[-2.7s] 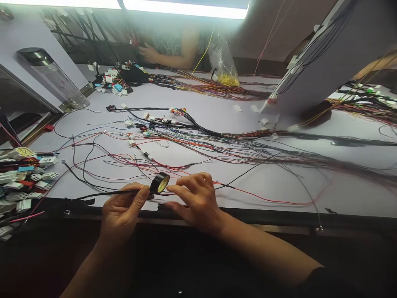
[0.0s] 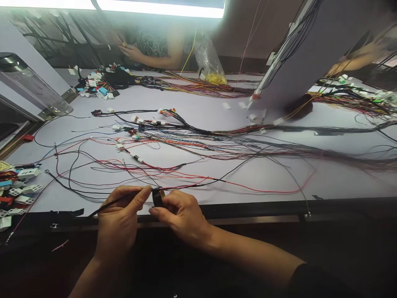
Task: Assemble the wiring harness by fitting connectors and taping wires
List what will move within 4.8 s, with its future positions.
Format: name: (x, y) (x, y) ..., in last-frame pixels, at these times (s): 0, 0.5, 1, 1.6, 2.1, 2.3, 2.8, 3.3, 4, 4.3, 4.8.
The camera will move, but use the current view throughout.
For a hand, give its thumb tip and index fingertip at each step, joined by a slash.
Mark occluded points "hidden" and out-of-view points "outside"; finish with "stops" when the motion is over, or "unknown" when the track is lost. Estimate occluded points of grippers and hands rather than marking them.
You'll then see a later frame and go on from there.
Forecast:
black tape roll: (158, 199) (169, 204) (155, 189) (153, 171) (164, 158) (164, 161) (158, 166) (155, 161) (148, 162) (156, 170) hidden
black taped wire bundle: (121, 198) (124, 192) (119, 197) (104, 195) (94, 176) (104, 176) (113, 173) (112, 153) (111, 168) (116, 176) (114, 179)
left hand: (150, 189)/(139, 191) (143, 187)/(135, 189) (137, 190)/(131, 193) (128, 187)/(118, 191) (123, 167)/(112, 172) (139, 175)/(128, 162) (146, 168)/(147, 165) (145, 153)/(143, 150) (139, 163)/(136, 159) (143, 170)/(142, 167) (140, 173)/(139, 171)
right hand: (149, 212)/(157, 215) (171, 206)/(179, 222) (168, 197)/(165, 182) (152, 182)/(146, 171) (159, 170)/(151, 165) (157, 173)/(151, 167) (157, 180)/(162, 159) (166, 175)/(168, 164) (151, 167)/(151, 163) (142, 171)/(146, 176) (146, 177)/(146, 189)

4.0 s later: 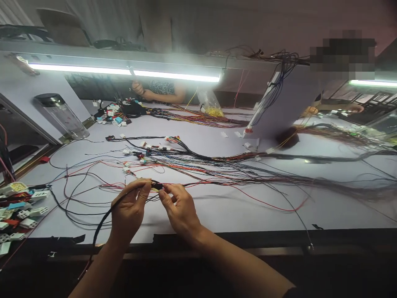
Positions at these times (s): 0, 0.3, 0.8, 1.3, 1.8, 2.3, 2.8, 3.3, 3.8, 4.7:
black tape roll: (158, 186) (164, 195) hidden hidden hidden hidden hidden hidden (203, 141) (205, 145)
black taped wire bundle: (127, 192) (130, 200) (128, 202) (134, 206) (142, 204) (127, 196) (127, 209) (126, 200) (123, 194) (128, 193)
left hand: (151, 188)/(148, 184) (153, 195)/(152, 191) (150, 197)/(149, 195) (154, 199)/(152, 200) (158, 200)/(154, 201) (150, 188)/(145, 191) (148, 197)/(145, 197) (150, 192)/(147, 192) (143, 182)/(147, 182) (148, 185)/(148, 186)
right hand: (160, 192)/(159, 187) (153, 196)/(154, 200) (156, 201)/(154, 213) (156, 209)/(155, 220) (159, 208)/(158, 220) (158, 204)/(156, 216) (149, 200)/(156, 223) (144, 227)/(156, 239) (204, 142)/(202, 147) (204, 152)/(204, 148)

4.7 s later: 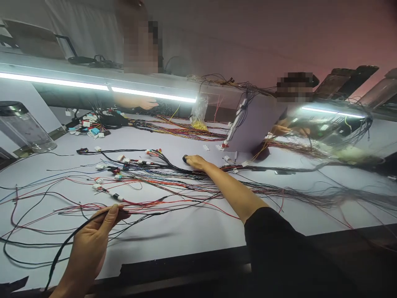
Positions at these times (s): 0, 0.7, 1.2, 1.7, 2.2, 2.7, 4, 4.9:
black tape roll: (186, 159) (180, 161) (180, 162) (177, 163) (177, 163) hidden hidden hidden
black taped wire bundle: (93, 219) (88, 226) (95, 235) (88, 239) (93, 232) (79, 246) (72, 242) (68, 240)
left hand: (119, 207)/(119, 208) (117, 211)/(121, 211) (119, 222)/(124, 219) (114, 219)/(119, 217) (118, 220)/(120, 220) (98, 231)/(102, 228) (94, 231)/(94, 230) (96, 231)/(95, 229)
right hand: (186, 166)/(186, 162) (182, 168)/(184, 163) (182, 165)/(181, 162) (121, 225)/(126, 218) (116, 230)/(131, 227) (115, 233)/(128, 229) (112, 239)/(119, 237) (118, 236)/(119, 238)

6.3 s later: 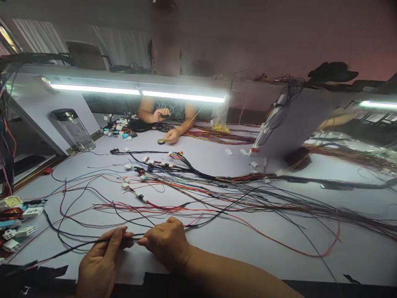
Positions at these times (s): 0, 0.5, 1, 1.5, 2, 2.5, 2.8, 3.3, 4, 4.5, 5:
black taped wire bundle: (99, 241) (98, 242) (91, 236) (65, 236) (80, 217) (87, 249) (84, 261) (73, 289) (99, 259) (107, 263) (120, 252)
left hand: (122, 229)/(123, 229) (121, 229)/(122, 230) (116, 224)/(120, 223) (72, 222)/(91, 222) (74, 210)/(88, 208) (74, 231)/(75, 236) (61, 252)/(74, 246) (70, 289)/(66, 282) (79, 264)/(80, 263) (123, 281)/(133, 262) (124, 278)/(133, 258)
right hand: (135, 243)/(150, 242) (135, 242)/(148, 241) (147, 230)/(148, 229) (145, 235)/(151, 238) (164, 221)/(161, 218) (143, 242)/(150, 240) (152, 246)/(153, 238) (162, 283)/(158, 281) (168, 253)/(164, 248) (164, 246)/(163, 242) (194, 208)/(194, 208)

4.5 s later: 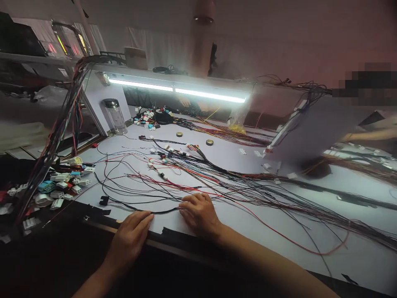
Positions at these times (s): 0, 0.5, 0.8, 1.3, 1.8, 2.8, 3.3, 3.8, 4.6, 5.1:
black taped wire bundle: (140, 210) (148, 205) stops
red wire branch with white connectors: (161, 175) (161, 175) (161, 175) (161, 175) (161, 175) hidden hidden hidden (164, 166) (165, 166)
bunch of loose red and black wires: (180, 187) (180, 187) (180, 187) (174, 185) (181, 188) (182, 178) (179, 181) (177, 178) (175, 192) (175, 192)
left hand: (149, 226)/(156, 215) (149, 224)/(157, 213) (157, 217)/(161, 204) (164, 189)/(167, 181) (165, 184)/(166, 184) (169, 170)/(168, 172) (171, 174)/(171, 173) (171, 173)/(171, 175) (157, 179)/(158, 179) (157, 169)/(160, 164)
right hand: (180, 209)/(179, 207) (206, 189)/(205, 189) (190, 190)/(193, 188) (184, 187)/(184, 186) (202, 188)/(203, 190) (199, 191)/(197, 186) (192, 187)/(194, 191) (176, 183)/(182, 172) (179, 164)/(179, 169) (183, 160)/(182, 166)

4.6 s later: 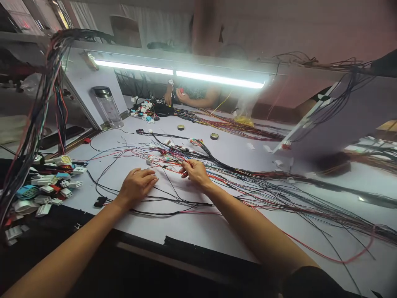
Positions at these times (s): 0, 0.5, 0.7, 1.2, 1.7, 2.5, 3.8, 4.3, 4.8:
red wire branch with white connectors: (164, 165) (165, 165) (165, 165) (165, 160) (146, 207) (148, 217) (164, 217) (168, 218) (163, 219)
bunch of loose red and black wires: (177, 197) (177, 197) (177, 197) (177, 197) (177, 197) (177, 197) (177, 197) (183, 189) (175, 188)
left hand: (156, 179)/(158, 179) (156, 168)/(159, 162) (159, 168)/(162, 162) (149, 159)/(152, 160) (128, 215)/(137, 207) (140, 224)/(147, 215) (165, 222)/(170, 210) (180, 192)/(181, 191) (163, 183)/(167, 181)
right hand: (181, 162)/(182, 168) (186, 159)/(185, 165) (186, 158)/(186, 165) (185, 159)/(185, 166) (187, 175)/(189, 183) (195, 228)/(194, 203) (184, 225)/(178, 220) stops

